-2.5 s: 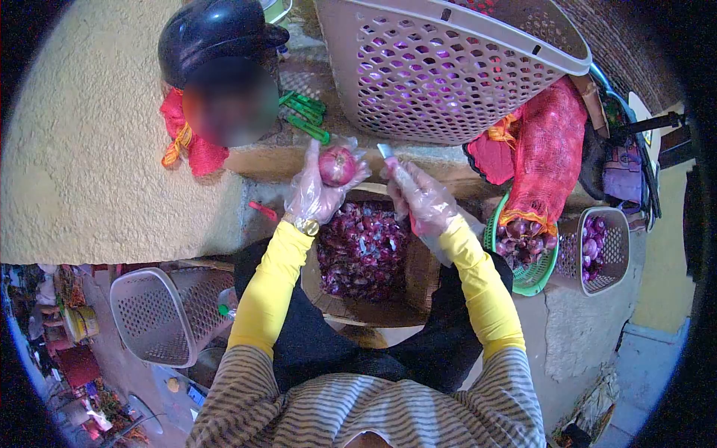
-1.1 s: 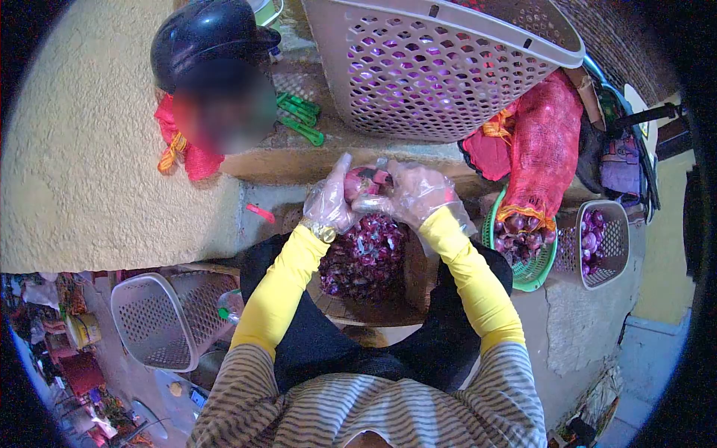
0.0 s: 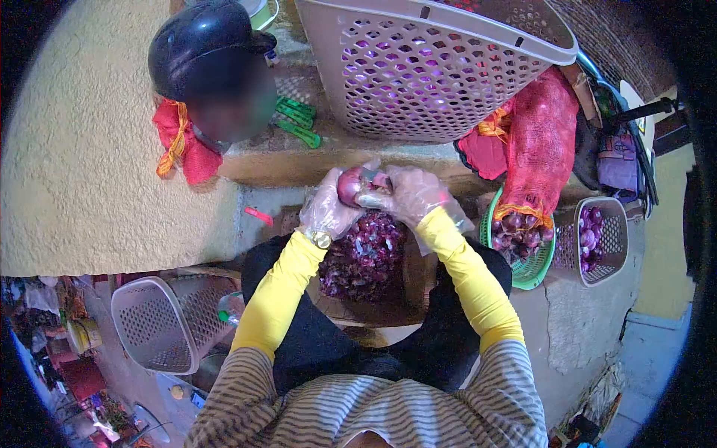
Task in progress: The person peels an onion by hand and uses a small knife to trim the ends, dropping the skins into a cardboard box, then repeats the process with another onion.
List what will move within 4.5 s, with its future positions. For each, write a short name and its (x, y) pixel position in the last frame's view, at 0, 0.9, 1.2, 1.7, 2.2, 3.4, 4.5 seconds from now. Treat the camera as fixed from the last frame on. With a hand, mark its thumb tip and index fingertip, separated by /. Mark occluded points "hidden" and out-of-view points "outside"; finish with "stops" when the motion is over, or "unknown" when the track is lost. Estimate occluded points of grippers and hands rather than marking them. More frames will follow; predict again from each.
small pink-handled knife: (381, 180) (385, 177) (379, 179) (365, 186) (383, 187) (374, 184) (378, 177)
left hand: (340, 167)/(366, 164) (344, 163)/(369, 161) (347, 167)/(360, 164) (324, 165)/(343, 162) (345, 165)/(371, 168) (319, 164)/(348, 160) (335, 162)/(351, 161)
right hand: (364, 199)/(387, 185) (365, 200)/(385, 178) (360, 206)/(382, 180) (346, 202)/(369, 192) (369, 207)/(385, 183) (356, 201)/(382, 186) (358, 202)/(387, 177)

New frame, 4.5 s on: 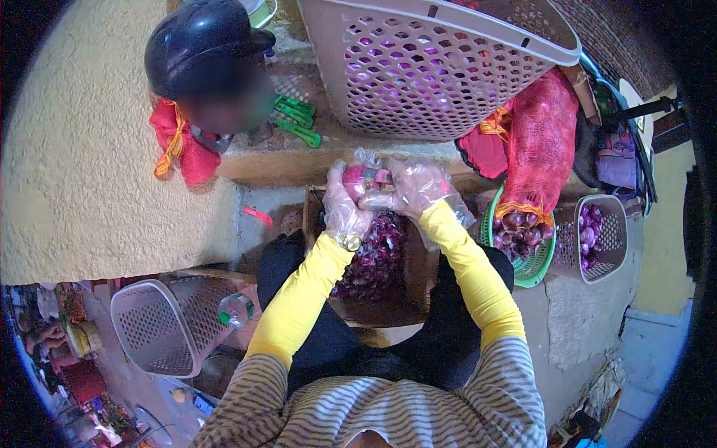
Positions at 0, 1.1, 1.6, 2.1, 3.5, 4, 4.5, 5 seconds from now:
red onion: (358, 183) (360, 179) (353, 179) (352, 179) (357, 182) (348, 177) (340, 176) (339, 178)
small pink-handled knife: (382, 177) (384, 173) (376, 181) (375, 181) (379, 182) (375, 185) (379, 188) (384, 192)
left hand: (338, 162)/(354, 161) (345, 162)/(362, 160) (331, 163)/(353, 160) (333, 160)/(352, 157) (343, 162)/(361, 161) (325, 158)/(343, 152) (322, 156)/(337, 144) (321, 155)/(340, 145)
right hand: (362, 203)/(390, 177) (364, 199)/(391, 173) (356, 203)/(386, 184) (356, 197)/(384, 188) (361, 201)/(379, 177) (356, 184)/(366, 197) (379, 183)/(383, 199) (362, 219)/(391, 197)

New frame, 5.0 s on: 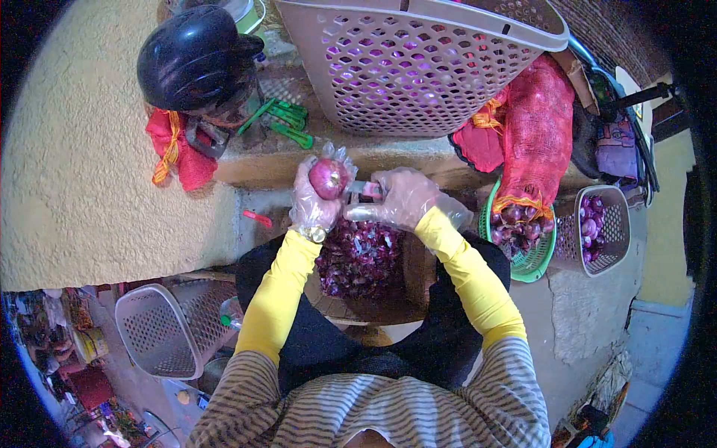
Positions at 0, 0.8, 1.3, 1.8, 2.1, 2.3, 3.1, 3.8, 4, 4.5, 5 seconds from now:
red onion: (328, 178) (340, 180) (343, 180) (337, 182) (339, 181) (344, 181) (337, 175) (331, 178) (327, 175) (325, 173) (320, 171)
small pink-handled knife: (372, 190) (365, 172) (364, 172) (359, 181) (362, 182) (368, 178) (361, 181) (377, 184) (372, 191) stops
left hand: (309, 156)/(328, 146) (319, 157)/(345, 159) (319, 158)/(349, 160) (316, 163)/(335, 155) (321, 163)/(341, 155) (325, 163)/(351, 154) (311, 157)/(333, 151) (310, 159)/(328, 149) (306, 159)/(327, 148) (302, 155)/(323, 147) (294, 156)/(318, 147)
right hand: (350, 218)/(381, 195) (347, 198)/(376, 171) (348, 198)/(376, 168) (341, 199)/(373, 186) (341, 196)/(370, 189) (349, 198)/(382, 177) (342, 187)/(365, 191) (360, 185)/(377, 190) (352, 204)/(382, 195) (354, 227)/(382, 198) (357, 220)/(386, 197)

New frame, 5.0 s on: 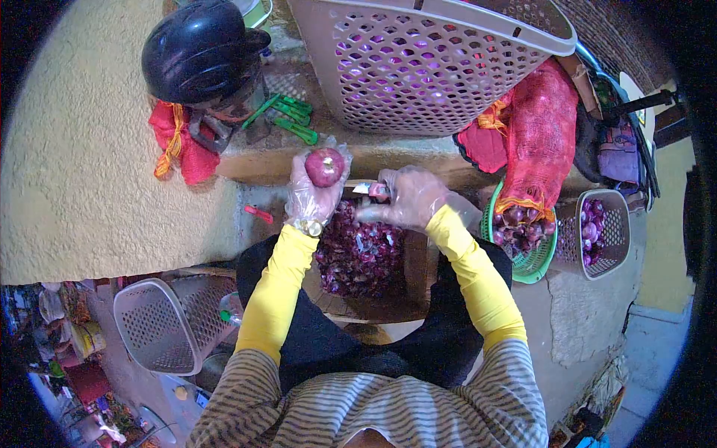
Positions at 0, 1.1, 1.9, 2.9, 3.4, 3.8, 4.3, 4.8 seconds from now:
red onion: (325, 167) (322, 168) (319, 169) (319, 168) (319, 165) (328, 169) (333, 168) (343, 169)
small pink-handled knife: (378, 189) (379, 167) (395, 155) (403, 152) (397, 157) (393, 162) (373, 174) (373, 168)
left hand: (300, 152)/(323, 143) (301, 144)/(314, 139) (301, 147)/(313, 142) (302, 147)/(312, 141) (300, 146)/(314, 140) (307, 151)/(324, 149) (311, 144)/(332, 141) (322, 151)/(336, 138)
right hand: (363, 217)/(392, 195) (360, 200)/(376, 168) (375, 182)/(385, 161) (377, 177)/(395, 158) (375, 174)/(385, 163) (373, 176)/(383, 169) (351, 190)/(380, 178) (346, 190)/(380, 175)

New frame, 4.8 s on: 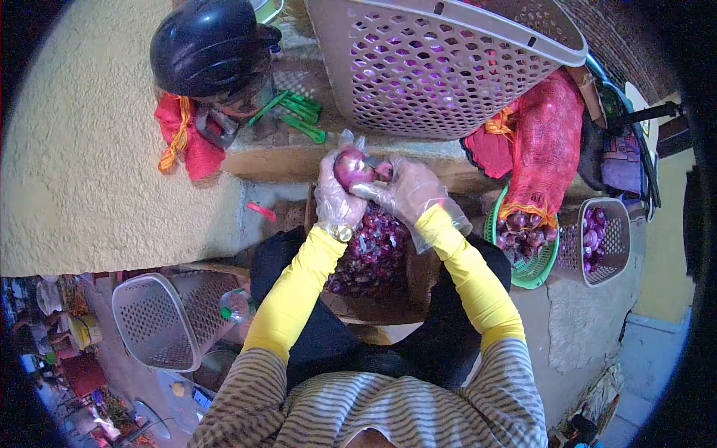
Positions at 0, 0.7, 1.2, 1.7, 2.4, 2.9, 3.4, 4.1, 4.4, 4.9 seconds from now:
red onion: (353, 169) (355, 169) (357, 172) (347, 193) (360, 184) (364, 185) (361, 183) (357, 181) (368, 179) (357, 176)
small pink-handled knife: (383, 169) (388, 168) (386, 170) (385, 180) (387, 177) (386, 177) (384, 178) (379, 186) stops
left hand: (333, 150)/(346, 138) (329, 146)/(350, 138) (335, 152)/(355, 146) (332, 166)/(348, 163) (342, 161)/(361, 165) (350, 163)/(367, 165) (358, 167)/(364, 164) (337, 166)/(358, 159) (347, 159)/(372, 150) (338, 161)/(358, 157)
right hand: (356, 190)/(390, 177) (362, 191)/(384, 166) (360, 195)/(393, 170) (362, 211)/(391, 185) (365, 206)/(395, 180) (366, 206)/(393, 183) (361, 200)/(388, 184) (364, 191)/(379, 195) (376, 180)/(382, 188) (360, 193)/(377, 191)

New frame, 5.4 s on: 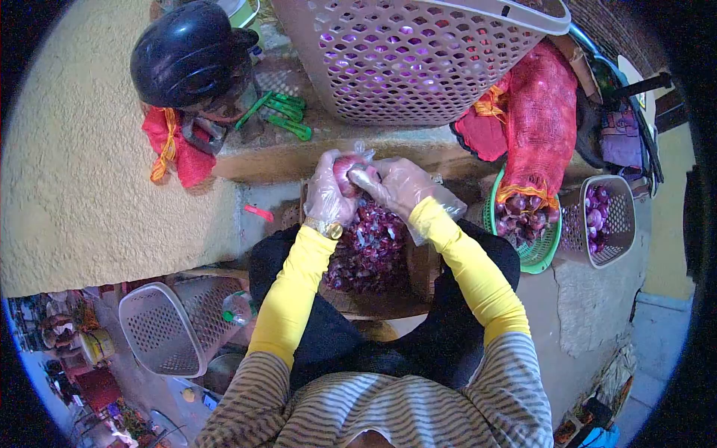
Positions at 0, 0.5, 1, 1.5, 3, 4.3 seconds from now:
red onion: (348, 175) (339, 168) (343, 158) (352, 162) (339, 183) (345, 156)
small pink-handled knife: (372, 171) (378, 170) (385, 169) (391, 154) (370, 170) (379, 152)
left hand: (332, 149)/(352, 152) (320, 144)/(345, 138) (324, 138)/(342, 134) (328, 141)/(351, 135) (327, 143)/(350, 166) (358, 174)/(347, 137)
right hand: (354, 176)/(369, 180) (370, 174)/(384, 185) (362, 190)/(386, 177) (362, 174)/(384, 168) (352, 193)/(375, 173) (361, 176)/(380, 152)

